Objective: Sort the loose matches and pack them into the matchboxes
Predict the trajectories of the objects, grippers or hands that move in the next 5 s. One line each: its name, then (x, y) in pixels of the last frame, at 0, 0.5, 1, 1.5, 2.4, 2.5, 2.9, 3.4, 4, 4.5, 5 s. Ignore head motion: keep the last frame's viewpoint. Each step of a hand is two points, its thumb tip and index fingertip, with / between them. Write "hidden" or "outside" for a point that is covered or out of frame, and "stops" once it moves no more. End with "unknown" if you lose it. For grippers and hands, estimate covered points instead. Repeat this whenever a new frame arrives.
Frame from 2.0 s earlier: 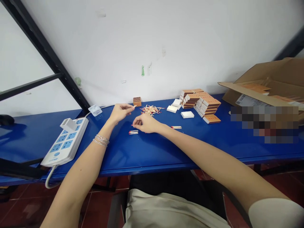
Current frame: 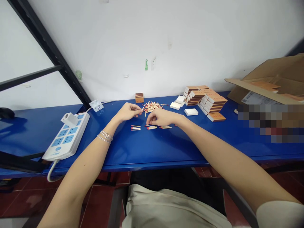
red-tipped matchstick: hidden hidden (146, 115) (155, 121) (163, 125) (163, 125) hidden hidden hidden hidden hidden
red-tipped matchstick: hidden hidden hidden hidden hidden (156, 111) (173, 118) (176, 121) (178, 123) hidden hidden
red-tipped matchstick: hidden hidden hidden hidden hidden hidden (143, 112) (142, 112) (151, 112) (154, 111) (154, 109)
left hand: (144, 112)/(143, 113) (144, 113)/(143, 114) (147, 119)/(146, 119) (147, 117)/(145, 118) (146, 115)/(144, 114) (145, 115)/(144, 115) (141, 115)/(141, 115) (140, 115)/(141, 115) (154, 113)/(151, 113) (157, 112)/(153, 111) (158, 111)/(154, 111)
right hand: (153, 124)/(147, 127) (156, 123)/(149, 125) (148, 117)/(146, 116) (161, 121)/(159, 122) (156, 113)/(156, 113) (159, 112)/(159, 113) (178, 120)/(179, 119) (177, 123)/(176, 122) (163, 115)/(162, 114) (155, 115)/(154, 113) (155, 113)/(154, 112)

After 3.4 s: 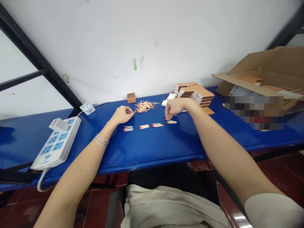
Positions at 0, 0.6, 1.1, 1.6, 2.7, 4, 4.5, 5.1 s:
red-tipped matchstick: (134, 112) (143, 112) (144, 111) (145, 109) hidden hidden hidden hidden
red-tipped matchstick: hidden hidden hidden hidden hidden (148, 109) (142, 123) (144, 125)
left hand: (133, 115)/(133, 116) (145, 113)/(143, 113) (147, 112)/(144, 111) (148, 111)/(145, 111) (138, 114)/(139, 110) (136, 114)/(137, 114) (135, 113)/(135, 114) (141, 110)/(139, 112)
right hand: (169, 121)/(168, 120) (154, 114)/(154, 113) (145, 115)/(145, 113) (145, 113)/(145, 112) (150, 111)/(149, 109) (151, 110)/(149, 111) (147, 123)/(143, 125) (141, 108)/(141, 109)

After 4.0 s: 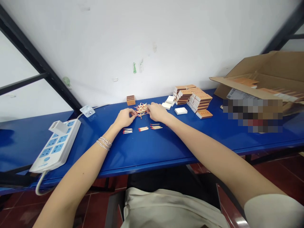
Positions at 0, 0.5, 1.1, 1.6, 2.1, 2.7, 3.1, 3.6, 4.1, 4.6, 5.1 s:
red-tipped matchstick: (147, 111) (141, 125) (143, 127) hidden hidden hidden hidden hidden hidden hidden hidden
red-tipped matchstick: hidden (136, 115) (139, 111) (130, 125) (127, 127) stops
red-tipped matchstick: hidden hidden hidden hidden hidden (144, 108) (159, 113) (167, 120) (169, 121) hidden hidden
red-tipped matchstick: hidden hidden hidden hidden hidden hidden hidden hidden hidden (151, 106) (153, 123)
left hand: (135, 116)/(137, 116) (134, 115)/(134, 116) (140, 113)/(138, 115) (130, 109)/(130, 113) (131, 115)/(132, 115) (135, 117)/(135, 117) stops
right hand: (151, 112)/(148, 113) (146, 125)/(142, 127) (140, 111)/(140, 111) (135, 124)/(132, 124) (144, 115)/(141, 116) (145, 112)/(143, 110) (159, 114)/(158, 113) (170, 121)/(169, 120) (163, 114)/(160, 113) (155, 109)/(151, 108) (157, 123)/(155, 124)

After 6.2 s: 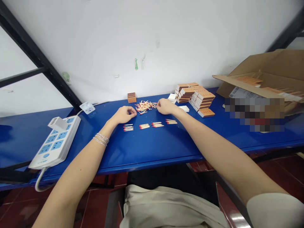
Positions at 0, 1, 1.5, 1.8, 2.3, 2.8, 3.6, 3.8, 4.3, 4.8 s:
red-tipped matchstick: (156, 106) (131, 117) (127, 126) (128, 126) hidden hidden hidden hidden hidden hidden
red-tipped matchstick: hidden hidden hidden hidden hidden (145, 106) (138, 107) (138, 107) (128, 119) (128, 125)
red-tipped matchstick: hidden hidden hidden hidden hidden hidden hidden (138, 107) (129, 108) (129, 108)
left hand: (136, 115)/(136, 115) (131, 112)/(132, 111) (125, 111)/(126, 110) (126, 112)/(127, 111) (128, 113)/(128, 112) (130, 112)/(130, 111) (141, 108)/(139, 109) (140, 108)/(139, 110) (126, 107)/(126, 108) (126, 108)/(126, 109)
right hand: (159, 107)/(158, 110) (135, 119)/(133, 121) (135, 125)/(131, 129) (147, 109)/(144, 109) (145, 112)/(144, 112) (147, 108)/(146, 110) (138, 109)/(138, 110) (138, 108)/(138, 110) (132, 119)/(130, 121) (137, 116)/(134, 118)

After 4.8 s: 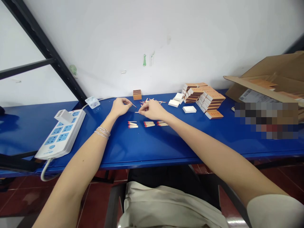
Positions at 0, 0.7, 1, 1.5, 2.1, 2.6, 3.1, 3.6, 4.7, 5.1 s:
red-tipped matchstick: (137, 112) (148, 121) (148, 121) hidden hidden hidden hidden hidden hidden hidden
red-tipped matchstick: (134, 105) (138, 106) (145, 106) (157, 116) (161, 120) (161, 120) (161, 120) hidden hidden hidden
red-tipped matchstick: hidden hidden hidden hidden (153, 109) (162, 111) (174, 118) hidden hidden hidden
left hand: (132, 105)/(131, 105) (137, 105)/(136, 105) (148, 108)/(146, 109) (143, 108)/(142, 108) (142, 110)/(143, 109) stops
right hand: (142, 113)/(139, 115) (150, 119)/(147, 119) (147, 110)/(145, 107) (159, 117)/(159, 116) (155, 110)/(152, 109) (170, 111)/(166, 111) (179, 115)/(175, 116) (159, 108)/(156, 109) (163, 110)/(161, 107) (158, 108)/(156, 108)

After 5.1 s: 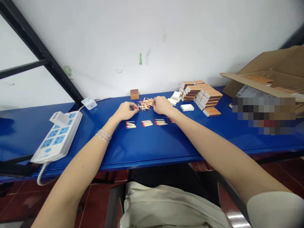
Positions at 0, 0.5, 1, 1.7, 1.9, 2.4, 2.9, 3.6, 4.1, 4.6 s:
red-tipped matchstick: hidden (157, 103) (159, 113) (156, 114) (159, 114) (157, 114) (130, 118) (131, 123) hidden hidden
red-tipped matchstick: hidden hidden hidden hidden hidden hidden hidden (143, 105) (145, 103) (150, 118)
left hand: (138, 111)/(139, 110) (138, 111)/(139, 110) (138, 111)/(138, 110) (138, 111)/(138, 110) (138, 111)/(138, 110) (138, 111)/(138, 110) (128, 107)/(129, 107) (130, 108)/(130, 108) stops
right hand: (155, 107)/(153, 107) (161, 103)/(158, 103) (162, 111)/(160, 110) (162, 116)/(160, 116) (157, 113)/(154, 114) (162, 114)/(159, 114) (135, 119)/(131, 121) (146, 110)/(143, 108) (148, 108)/(145, 103) (150, 106)/(149, 106)

